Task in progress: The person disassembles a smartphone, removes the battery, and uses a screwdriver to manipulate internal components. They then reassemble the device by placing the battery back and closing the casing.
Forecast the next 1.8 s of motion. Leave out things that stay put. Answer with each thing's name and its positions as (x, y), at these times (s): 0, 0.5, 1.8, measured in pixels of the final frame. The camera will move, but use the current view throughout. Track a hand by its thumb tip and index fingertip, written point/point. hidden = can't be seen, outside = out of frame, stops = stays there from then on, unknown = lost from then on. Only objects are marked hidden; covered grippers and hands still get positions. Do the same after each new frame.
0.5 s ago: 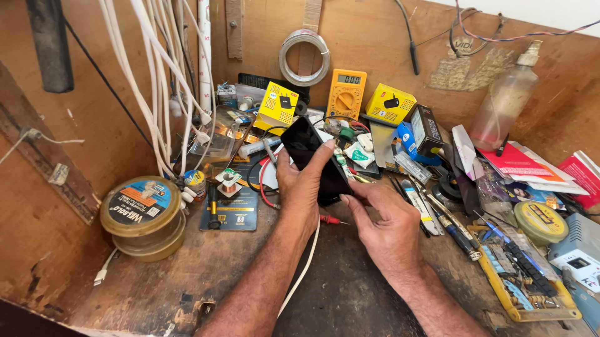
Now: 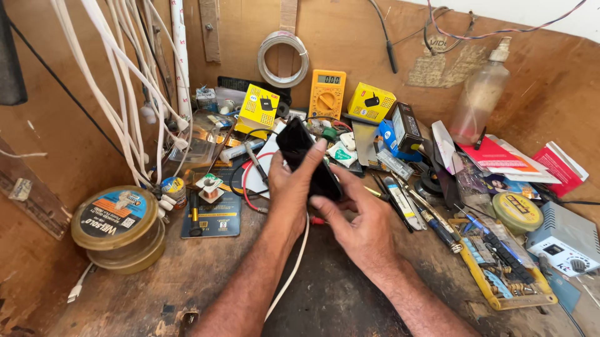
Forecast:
black smartphone: (308, 160) (313, 166) (332, 173)
left hand: (318, 147)/(306, 147) (306, 144)/(307, 145) (348, 174)/(326, 151)
right hand: (319, 204)/(335, 170) (331, 196)/(337, 172) (357, 188)/(355, 185)

